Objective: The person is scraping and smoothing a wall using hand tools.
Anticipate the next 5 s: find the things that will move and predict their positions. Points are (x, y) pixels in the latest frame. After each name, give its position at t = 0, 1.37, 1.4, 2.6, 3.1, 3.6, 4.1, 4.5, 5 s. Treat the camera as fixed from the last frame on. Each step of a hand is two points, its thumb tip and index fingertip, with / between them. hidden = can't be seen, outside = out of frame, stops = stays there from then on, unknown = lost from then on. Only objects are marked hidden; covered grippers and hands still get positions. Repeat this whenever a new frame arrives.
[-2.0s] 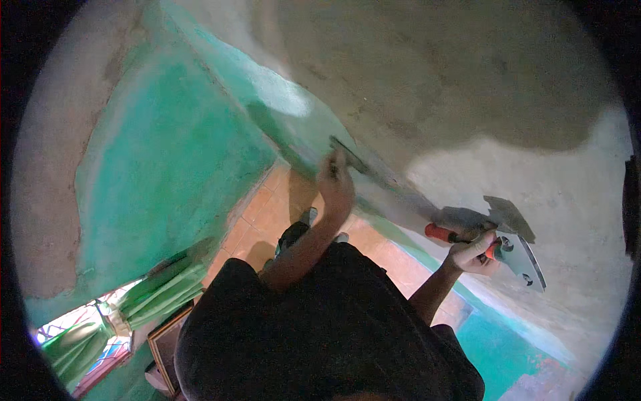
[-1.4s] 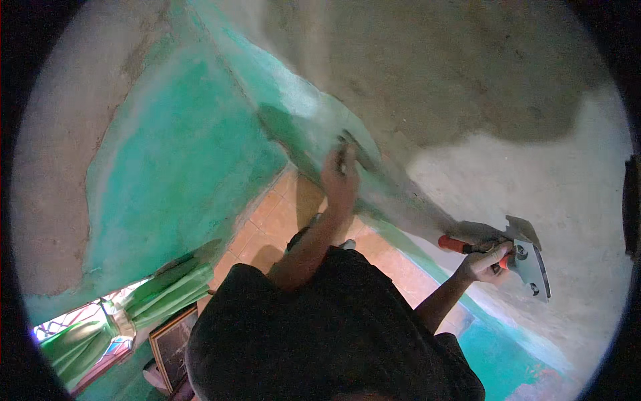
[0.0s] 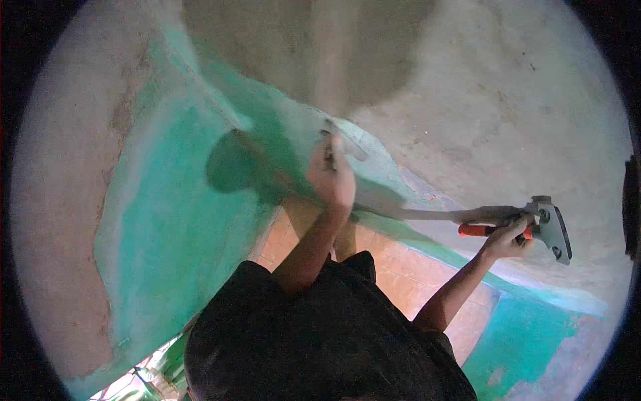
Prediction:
small flat metal scraping blade: (340, 139) (349, 150) (344, 149) (324, 153) (352, 152) (341, 158) (332, 165) (336, 163) (343, 165)
left hand: (344, 144)/(349, 145) (358, 157)/(358, 153) (353, 155)/(353, 151) (325, 151)/(330, 154) (353, 163)/(359, 165) (349, 166)/(355, 167) (331, 162)/(335, 162) (345, 169)/(349, 169) (350, 174)/(350, 165)

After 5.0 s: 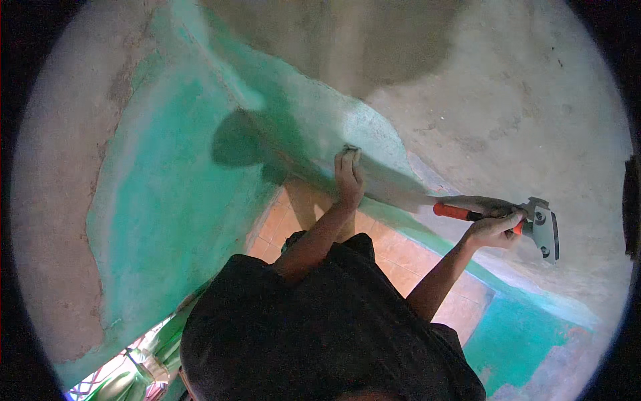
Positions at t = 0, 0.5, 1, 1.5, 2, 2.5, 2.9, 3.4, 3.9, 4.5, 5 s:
wide metal scraper with orange and black handle: (516, 225) (515, 224) (515, 221) (516, 221) (513, 223) (516, 225) (516, 225) (516, 225) (510, 230) (452, 248) (462, 261)
small flat metal scraping blade: (352, 150) (347, 141) (348, 135) (350, 127) (348, 129) (319, 124) (317, 127) (327, 131) (343, 142) (421, 175) (379, 170)
left hand: (357, 160)/(357, 151) (359, 150)/(359, 140) (360, 148)/(359, 141) (358, 144)/(356, 134) (349, 138)/(347, 132) (318, 124)/(317, 120) (310, 127)/(312, 124) (320, 129)/(322, 127) (336, 140)/(339, 138) (423, 187)/(423, 182) (382, 179)/(384, 177)
right hand: (519, 213)/(518, 207) (520, 212)/(521, 207) (518, 210)/(516, 204) (520, 210)/(518, 204) (516, 211)/(517, 207) (518, 212)/(520, 208) (517, 211)/(519, 206) (520, 212)/(517, 209) (506, 214)/(507, 211) (452, 240)/(451, 240) (459, 250)/(461, 251)

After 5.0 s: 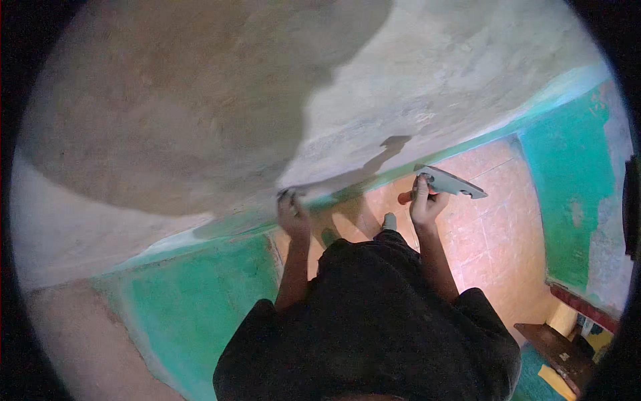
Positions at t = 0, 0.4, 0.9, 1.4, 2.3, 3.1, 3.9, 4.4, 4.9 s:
small flat metal scraping blade: (289, 192) (338, 184) (329, 186) (267, 215) (350, 191) (306, 208) (291, 217) (344, 188) (286, 213)
left hand: (298, 196)/(299, 192) (339, 192)/(339, 187) (332, 197)/(334, 184) (278, 222)/(277, 213) (351, 207)/(352, 194) (314, 218)/(311, 211) (300, 224)/(296, 213) (347, 197)/(348, 187) (291, 220)/(292, 213)
right hand: (415, 179)/(418, 177) (418, 173)/(421, 174) (419, 171)/(422, 169) (421, 165)/(419, 167) (406, 169)/(403, 172) (427, 166)/(422, 162) (418, 168)/(414, 161) (418, 172)/(412, 165) (423, 169)/(418, 165)

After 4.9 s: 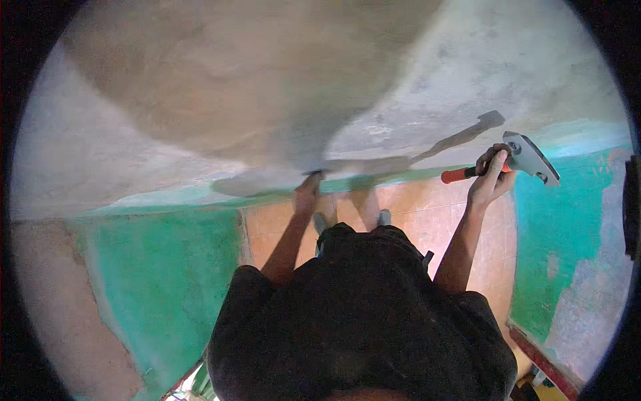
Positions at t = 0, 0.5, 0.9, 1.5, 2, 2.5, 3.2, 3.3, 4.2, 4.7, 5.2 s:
small flat metal scraping blade: (316, 173) (354, 177) (326, 183) (295, 188) (393, 171) (281, 185) (301, 185) (291, 185) (339, 179) (394, 173) (409, 169)
left hand: (319, 182)/(323, 175) (356, 187)/(359, 178) (329, 194)/(335, 185) (299, 195)/(303, 187) (391, 184)/(399, 173) (283, 192)/(289, 185) (306, 189)/(312, 184) (291, 192)/(298, 184) (338, 189)/(344, 180) (392, 185)/(397, 175) (408, 181)/(414, 172)
right hand: (504, 152)/(496, 149) (501, 153)/(492, 151) (498, 153)/(491, 151) (500, 151)/(490, 150) (493, 146)/(487, 147) (497, 150)/(491, 147) (497, 149)/(490, 151) (496, 150)/(489, 152) (486, 150)/(480, 150) (480, 148)/(476, 149) (487, 147)/(485, 143)

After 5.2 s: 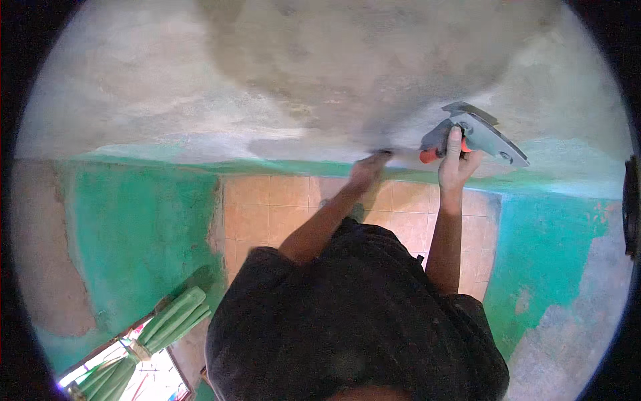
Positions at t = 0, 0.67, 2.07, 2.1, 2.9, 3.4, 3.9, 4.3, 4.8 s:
small flat metal scraping blade: (383, 152) (356, 152) (320, 162) (319, 160) (311, 153) (288, 159) (272, 142) (280, 162) (271, 163)
left hand: (380, 165)/(387, 156) (355, 162)/(361, 155) (311, 158)/(316, 155) (308, 157)/(313, 154) (299, 149)/(300, 146) (271, 154)/(278, 150) (262, 144)/(263, 140) (268, 157)/(275, 153) (262, 157)/(269, 153)
right hand: (452, 130)/(451, 126) (455, 128)/(457, 124) (461, 128)/(460, 131) (460, 127)/(459, 130) (463, 127)/(462, 131) (463, 124)/(455, 134) (466, 129)/(457, 139) (463, 125)/(456, 133) (466, 127)/(461, 133)

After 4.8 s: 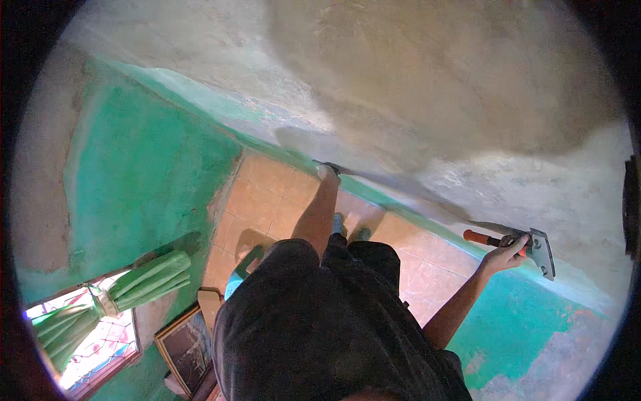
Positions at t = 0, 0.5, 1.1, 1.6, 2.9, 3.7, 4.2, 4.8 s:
small flat metal scraping blade: (329, 165) (345, 166) (351, 167) (328, 163) (324, 163) (396, 195) (398, 202) (408, 203)
left hand: (325, 156)/(330, 154) (333, 159)/(341, 153) (339, 161)/(349, 157) (323, 160)/(324, 160) (315, 158)/(326, 153) (378, 188)/(392, 185) (382, 197)/(394, 192) (388, 197)/(404, 196)

